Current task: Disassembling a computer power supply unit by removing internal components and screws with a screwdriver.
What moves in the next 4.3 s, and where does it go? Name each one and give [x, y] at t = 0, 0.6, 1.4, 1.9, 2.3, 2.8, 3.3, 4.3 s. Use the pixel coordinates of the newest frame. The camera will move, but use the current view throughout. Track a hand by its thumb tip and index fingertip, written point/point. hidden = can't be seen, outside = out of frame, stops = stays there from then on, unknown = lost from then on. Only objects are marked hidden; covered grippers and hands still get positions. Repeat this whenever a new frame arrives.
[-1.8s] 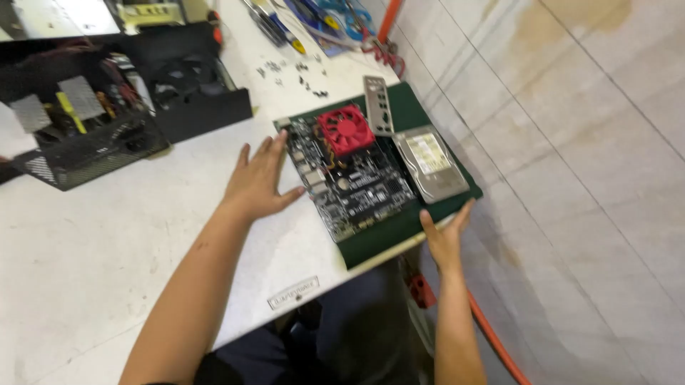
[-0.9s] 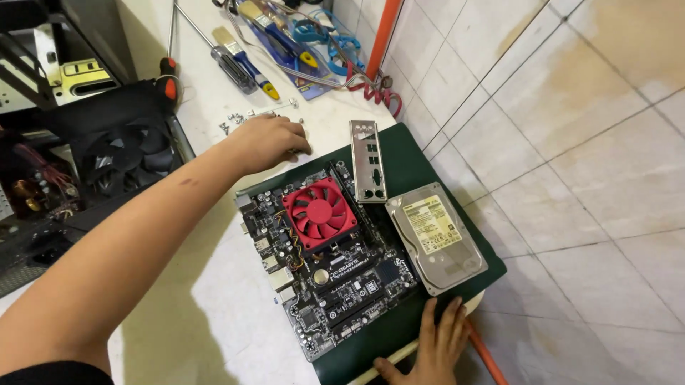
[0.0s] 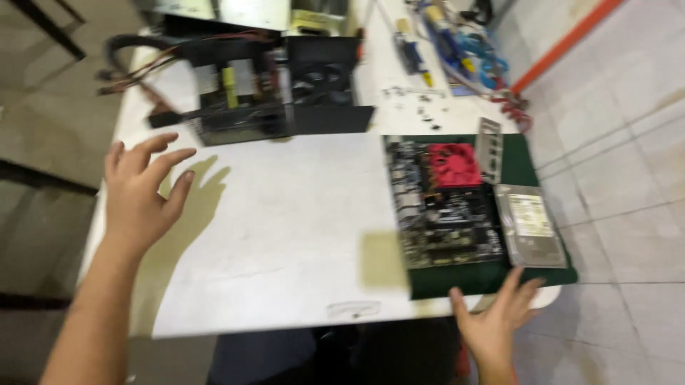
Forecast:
open power supply unit with circuit board and cables: [238, 91] [238, 91] [254, 86] [222, 108] [225, 102] [224, 103] [231, 102] [237, 95]
black power supply cover with fan: [324, 86] [324, 86] [324, 86] [320, 79] [328, 94] [349, 125] [351, 175] [345, 196]
left hand: [189, 172]/[191, 153] [214, 191]/[207, 170] [224, 105]/[226, 99] [209, 127]/[217, 115] [215, 121]/[209, 105] [220, 119]/[222, 118] [226, 120]/[222, 116] [294, 139]/[283, 123]
right hand: [454, 295]/[522, 269] [301, 153]/[310, 107] [322, 152]/[330, 113] [333, 129]/[342, 78] [344, 124]/[346, 110] [360, 161]/[358, 148] [353, 219]/[354, 209] [332, 251]/[327, 240]

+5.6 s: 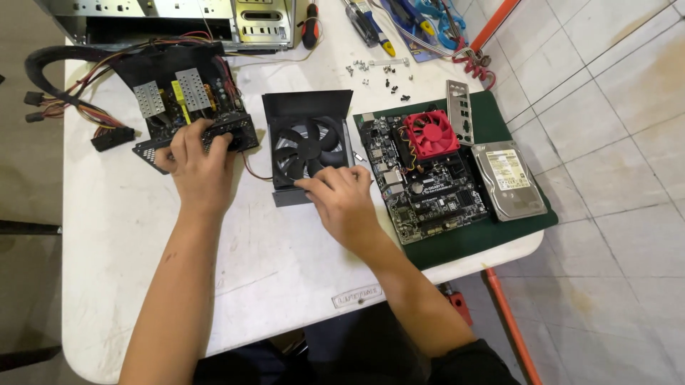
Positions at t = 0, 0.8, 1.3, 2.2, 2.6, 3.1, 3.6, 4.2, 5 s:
left hand: [230, 141]/[225, 142] [239, 147]/[228, 134] [228, 149]/[228, 138] [226, 156]/[224, 146] stops
right hand: [309, 191]/[301, 184] [409, 162]/[395, 167] [403, 76]/[396, 78] [401, 78]/[403, 80] [403, 72]/[410, 78] [404, 86]/[403, 88] [404, 89]/[405, 89] [410, 76]/[405, 77] [401, 96]/[400, 95]

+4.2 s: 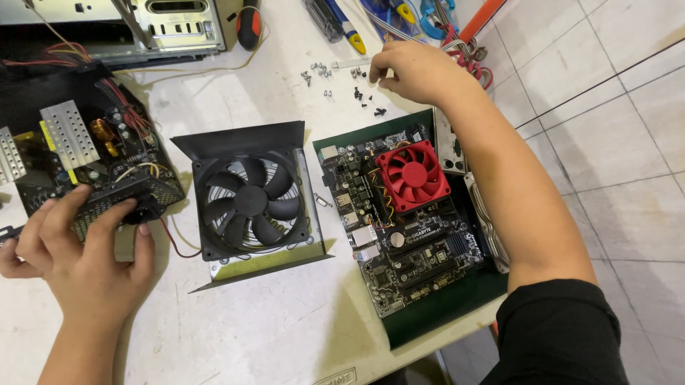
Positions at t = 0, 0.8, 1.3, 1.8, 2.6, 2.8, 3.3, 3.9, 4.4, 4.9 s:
open power supply unit with circuit board and cables: [64, 148] [69, 148] [75, 146] [86, 143] [85, 149] [93, 150] [101, 236] [126, 346] [126, 334] [126, 334]
black power supply cover with fan: [250, 201] [250, 201] [250, 201] [250, 201] [264, 220] [270, 216] [260, 174] [261, 165] stops
left hand: [138, 220]/[128, 206] [140, 222]/[131, 208] [139, 226]/[125, 200] [148, 214]/[127, 204] [141, 210]/[121, 202] [147, 225]/[118, 209] [159, 319]/[138, 302] outside outside [297, 354]/[292, 348]
right hand: [383, 83]/[376, 84] [373, 107]/[371, 105] [415, 86]/[412, 83] [359, 276]/[363, 279] [293, 286]/[293, 286] [300, 271]/[300, 273] [282, 217]/[279, 221] outside outside [371, 83]/[366, 79]

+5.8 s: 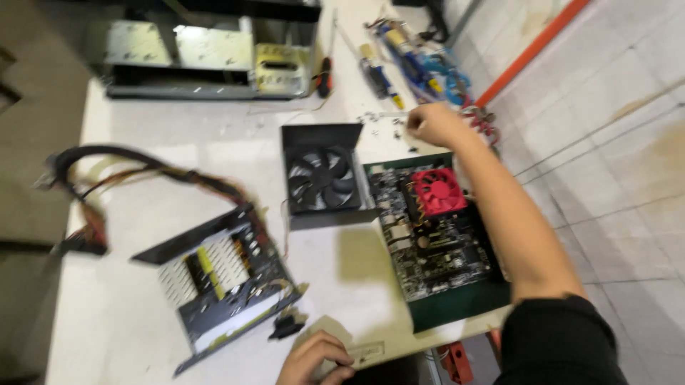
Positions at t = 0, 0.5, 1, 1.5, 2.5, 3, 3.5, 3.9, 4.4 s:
long screwdriver with black handle: [367, 70] [367, 70] [367, 70] [367, 70] [367, 70] [375, 72] [406, 185] outside outside
left hand: [355, 368]/[348, 361] [278, 375]/[294, 367] outside [175, 332]/[171, 336] [143, 351]/[135, 354] unknown
right hand: [412, 132]/[409, 131] outside outside outside [400, 99]/[402, 83] [379, 80]/[383, 79] unknown

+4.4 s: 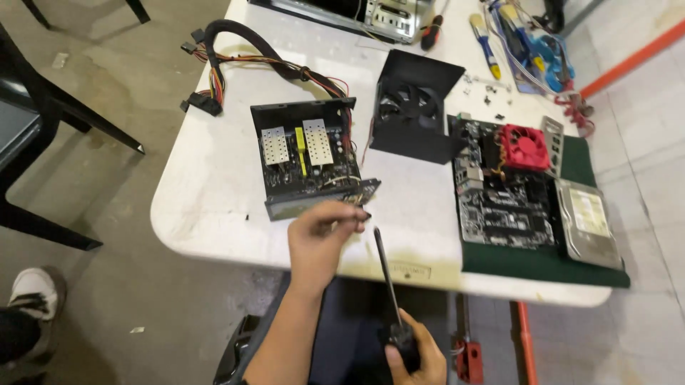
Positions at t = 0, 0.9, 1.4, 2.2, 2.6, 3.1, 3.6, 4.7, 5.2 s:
long screwdriver with black handle: [395, 310] [391, 282] [406, 301] [386, 329] [375, 315] [388, 297] [431, 282] [427, 276] [415, 279]
small black screw: [366, 216] [371, 226] [378, 234] [350, 242] [340, 233] [347, 206] [415, 189] [395, 182] [372, 191]
left hand: [358, 217]/[354, 213] [371, 224]/[372, 219] [382, 239]/[376, 227] [348, 240]/[353, 232] [338, 230]/[340, 211] [344, 226]/[337, 204] [353, 195]/[341, 202] [354, 174]/[354, 162] [368, 178]/[358, 163]
right hand: [389, 344]/[399, 311] [387, 313]/[396, 287] [398, 321]/[411, 294] [377, 345]/[378, 310] [368, 338]/[369, 305] [379, 327]/[383, 298] [408, 317]/[413, 289] [411, 317]/[420, 285] [408, 316]/[412, 286]

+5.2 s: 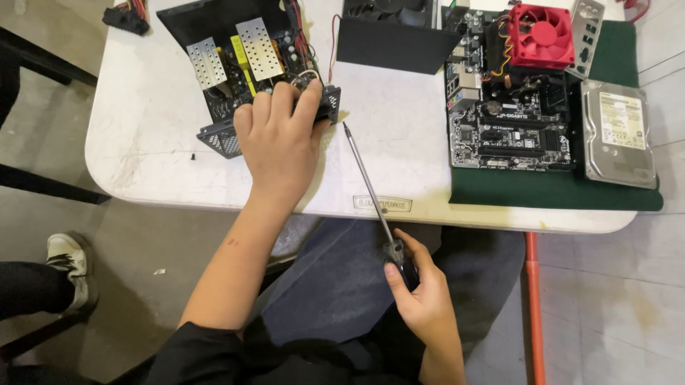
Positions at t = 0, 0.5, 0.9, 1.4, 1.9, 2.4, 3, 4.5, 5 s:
long screwdriver with black handle: [385, 228] [383, 221] [382, 223] [379, 220] [382, 220] [384, 220] [386, 226] [399, 216] [401, 222]
right hand: [389, 265]/[397, 232] [389, 260]/[398, 227] [389, 259]/[396, 228] [384, 254]/[392, 224] [397, 257]/[396, 237] [401, 257]/[403, 242] [388, 278]/[413, 250] [421, 266]/[427, 245] [427, 274]/[433, 251]

